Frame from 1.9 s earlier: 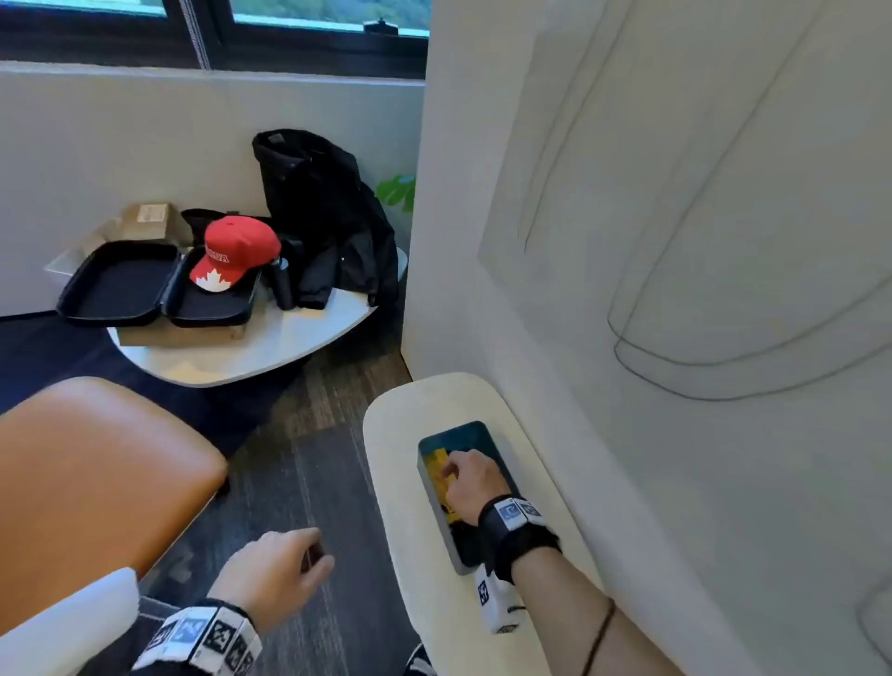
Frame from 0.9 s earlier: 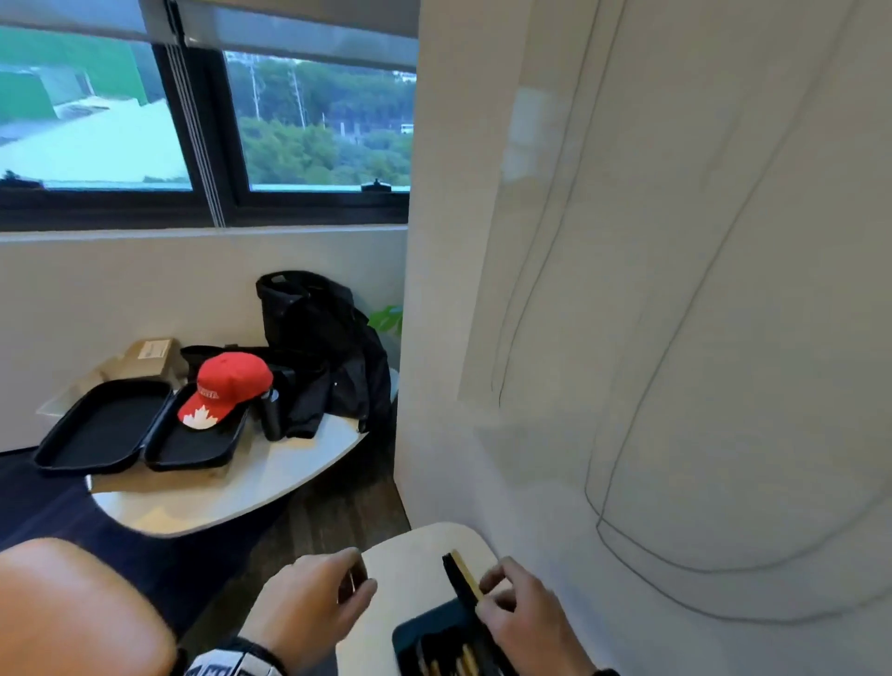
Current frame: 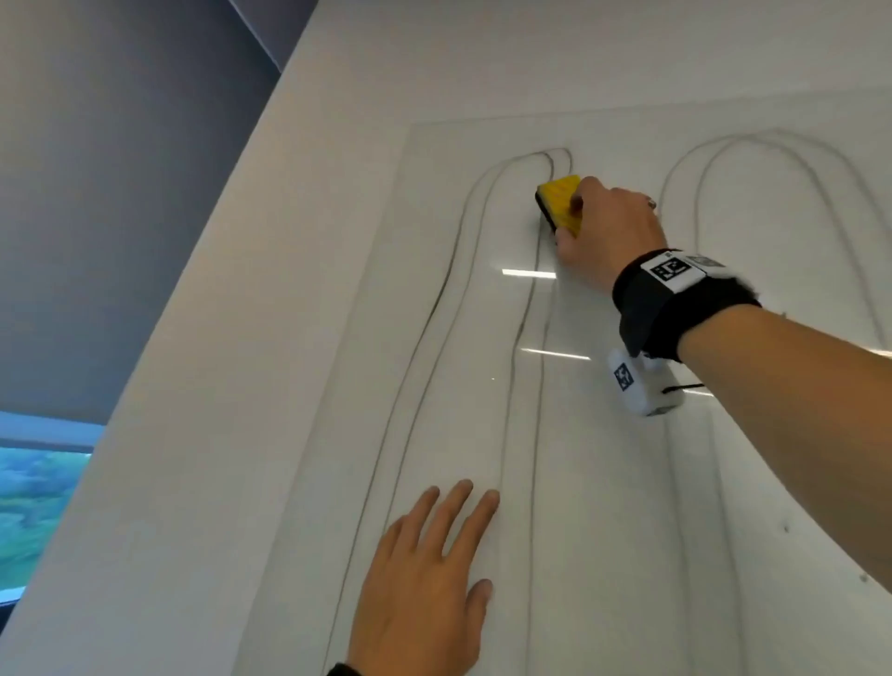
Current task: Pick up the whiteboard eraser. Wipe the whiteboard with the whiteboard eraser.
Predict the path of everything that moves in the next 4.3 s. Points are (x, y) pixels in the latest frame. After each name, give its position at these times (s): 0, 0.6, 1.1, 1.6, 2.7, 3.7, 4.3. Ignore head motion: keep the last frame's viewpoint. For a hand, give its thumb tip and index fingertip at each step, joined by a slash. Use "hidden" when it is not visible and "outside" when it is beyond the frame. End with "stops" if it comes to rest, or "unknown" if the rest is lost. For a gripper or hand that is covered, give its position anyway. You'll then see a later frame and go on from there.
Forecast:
yellow and black whiteboard eraser: (564, 208) (581, 146) (508, 152) (491, 177) (526, 306) (645, 175) (679, 236)
left hand: (502, 610)/(495, 501) (492, 651)/(487, 527) (495, 588)/(499, 500) (464, 480)/(464, 421) (462, 460)/(468, 405) (633, 470)/(650, 389) (635, 464)/(656, 385)
right hand: (564, 232)/(580, 207) (570, 167)/(597, 143) (520, 169)/(529, 163) (505, 203)/(506, 187) (545, 341)/(533, 314) (659, 207)/(663, 189) (695, 268)/(689, 243)

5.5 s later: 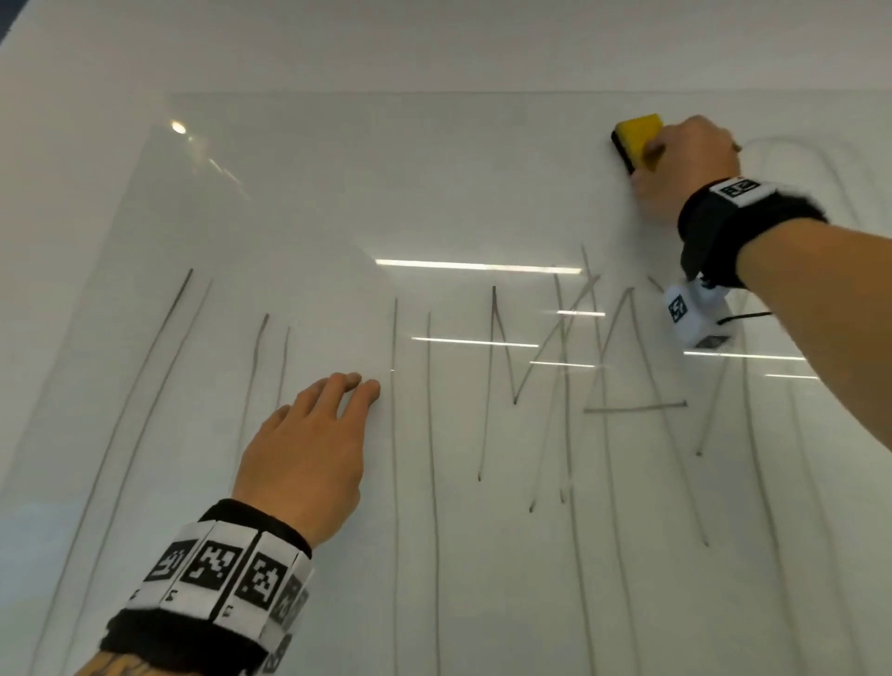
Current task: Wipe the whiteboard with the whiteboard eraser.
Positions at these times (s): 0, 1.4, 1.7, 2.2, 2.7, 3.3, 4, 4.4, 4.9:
yellow and black whiteboard eraser: (643, 148) (681, 225) (762, 181) (811, 195) outside (792, 201) outside outside outside
left hand: (360, 443)/(376, 360) (663, 528)/(713, 439) (668, 529)/(713, 438) (740, 495)/(745, 427) outside outside outside outside outside
right hand: (647, 179)/(657, 171) (704, 259)/(693, 230) (758, 216)/(764, 200) (811, 231)/(813, 214) outside (806, 231)/(786, 209) outside outside outside

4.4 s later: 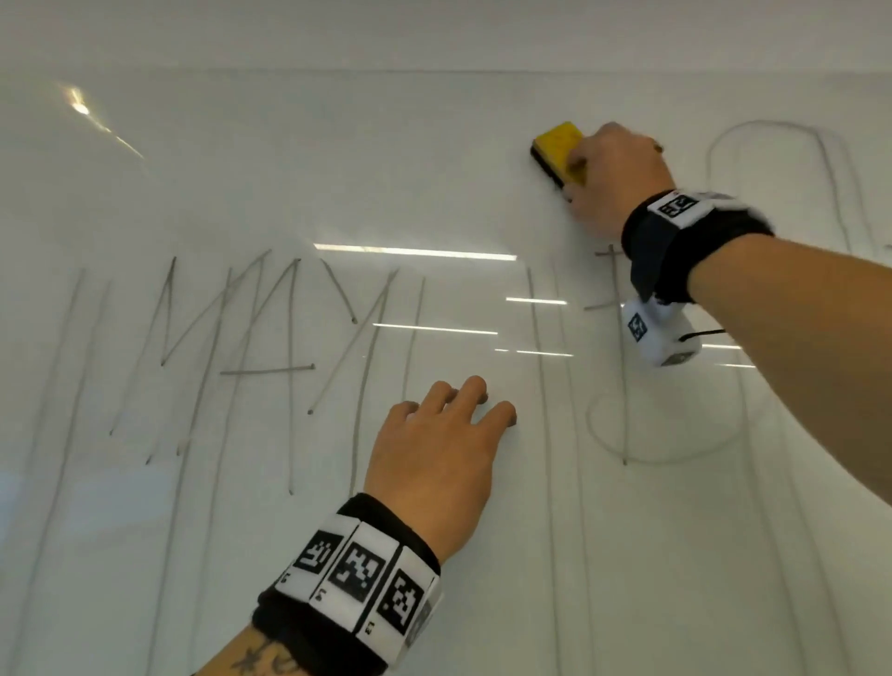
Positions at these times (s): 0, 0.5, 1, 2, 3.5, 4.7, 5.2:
yellow and black whiteboard eraser: (564, 159) (721, 162) (783, 181) (728, 209) (686, 167) outside (888, 222)
left hand: (480, 453)/(519, 391) (480, 458)/(518, 389) (482, 456)/(525, 391) (704, 412)/(741, 340) (706, 388)/(735, 337) (696, 417)/(732, 344) (712, 409)/(722, 349)
right hand: (569, 189)/(575, 175) (714, 192)/(735, 170) (769, 204)/(789, 193) (738, 242)/(737, 218) (693, 197)/(683, 179) outside outside

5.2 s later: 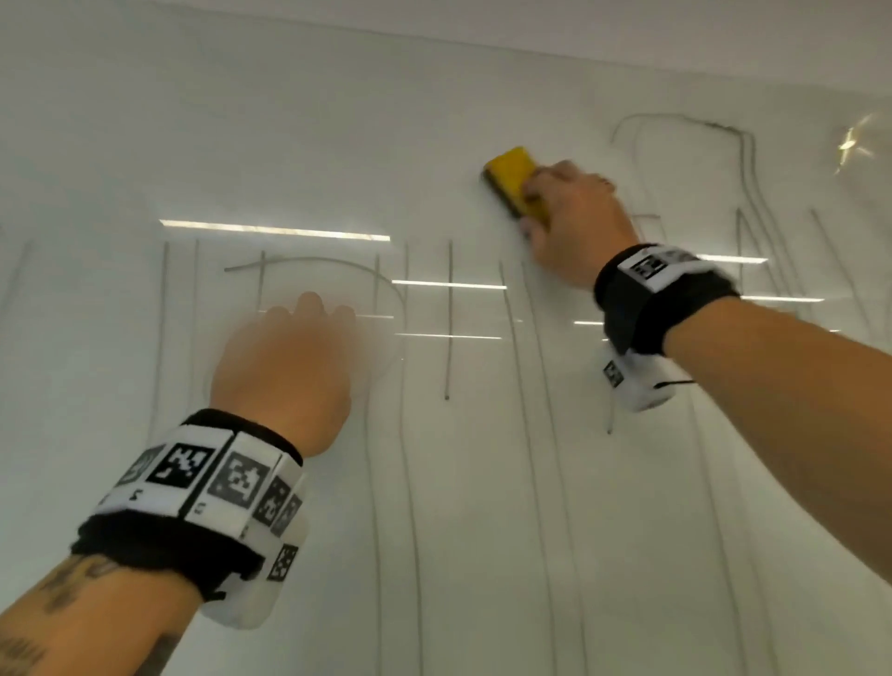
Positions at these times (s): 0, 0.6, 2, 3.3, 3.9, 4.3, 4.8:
yellow and black whiteboard eraser: (520, 188) (631, 196) (658, 145) (814, 185) (833, 223) outside outside
left hand: (327, 369)/(351, 309) (583, 362)/(601, 301) (594, 351)/(600, 312) (586, 366)/(593, 312) (590, 382)/(592, 320) (732, 359)/(721, 302) outside
right hand: (527, 220)/(530, 193) (637, 227)/(640, 204) (669, 174)/(665, 153) (800, 206)/(810, 194) (824, 251)/(833, 235) outside outside

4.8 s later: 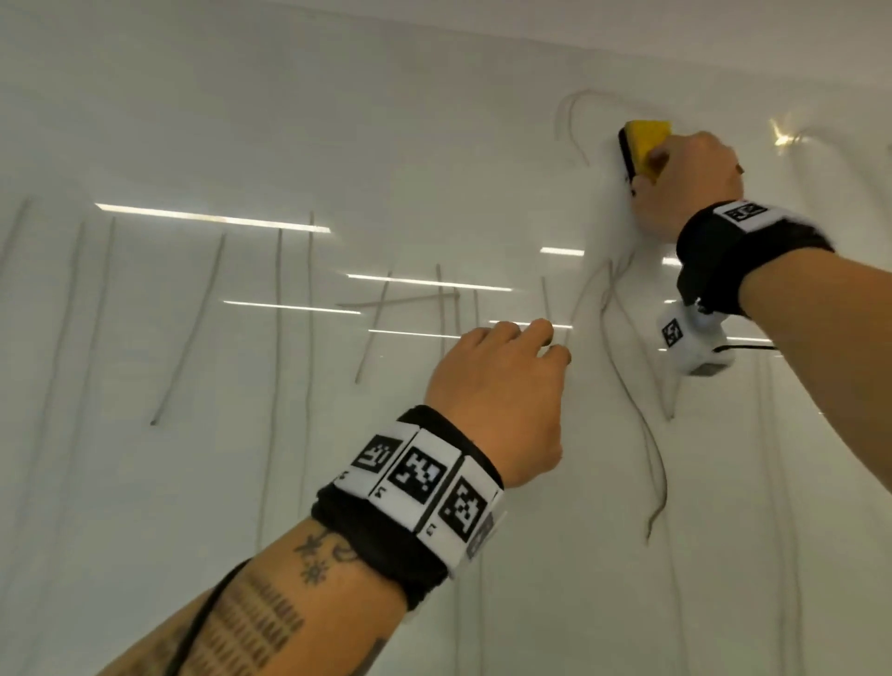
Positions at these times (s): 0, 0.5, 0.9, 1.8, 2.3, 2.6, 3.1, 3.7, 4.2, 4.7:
yellow and black whiteboard eraser: (647, 153) (638, 109) (651, 94) (544, 127) (506, 115) (666, 123) (765, 157) (681, 196) (705, 234) (748, 250)
left hand: (556, 404)/(571, 346) (543, 380)/(546, 335) (540, 387)/(548, 333) (546, 375)/(553, 329) (535, 385)/(550, 330) (533, 385)/(550, 324) (528, 385)/(554, 325) (623, 348)/(628, 309) (693, 368)/(683, 346) (787, 437)/(770, 373)
right hand: (640, 180)/(656, 173) (633, 142)/(641, 142) (650, 122)/(661, 124) (566, 159)/(565, 138) (515, 149)/(517, 118) (657, 155)/(673, 130) (749, 189)/(758, 180) (696, 232)/(693, 196) (719, 275)/(704, 234) (765, 294)/(752, 254)

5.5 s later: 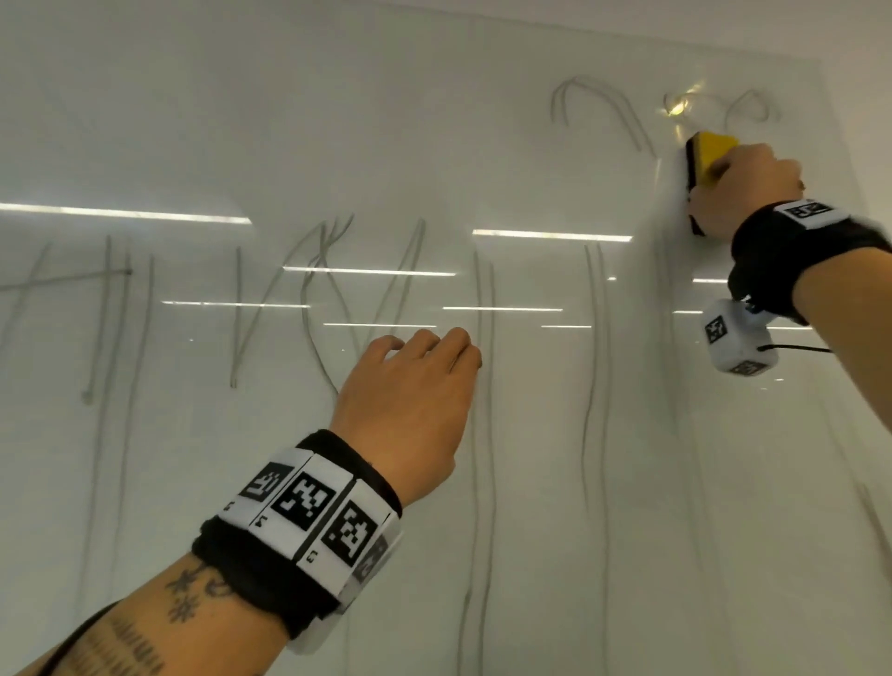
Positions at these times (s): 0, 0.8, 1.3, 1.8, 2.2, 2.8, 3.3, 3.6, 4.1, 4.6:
yellow and black whiteboard eraser: (711, 173) (533, 121) (551, 111) (562, 150) (690, 106) (682, 114) (728, 157) (768, 177) (726, 256) (732, 330)
left hand: (456, 420)/(480, 356) (463, 407)/(491, 342) (472, 386)/(492, 342) (569, 360)/(584, 293) (564, 348)/(584, 296) (566, 345)/(587, 297) (567, 344)/(586, 300) (568, 342)/(585, 305) (558, 348)/(577, 303) (555, 361)/(576, 298)
right hand: (699, 195)/(717, 179) (546, 152)/(544, 120) (570, 137)/(568, 109) (586, 178)/(574, 148) (691, 145)/(691, 121) (692, 143)/(695, 117) (734, 187)/(736, 161) (759, 210)/(764, 187) (732, 293)/(733, 260) (739, 366)/(743, 323)

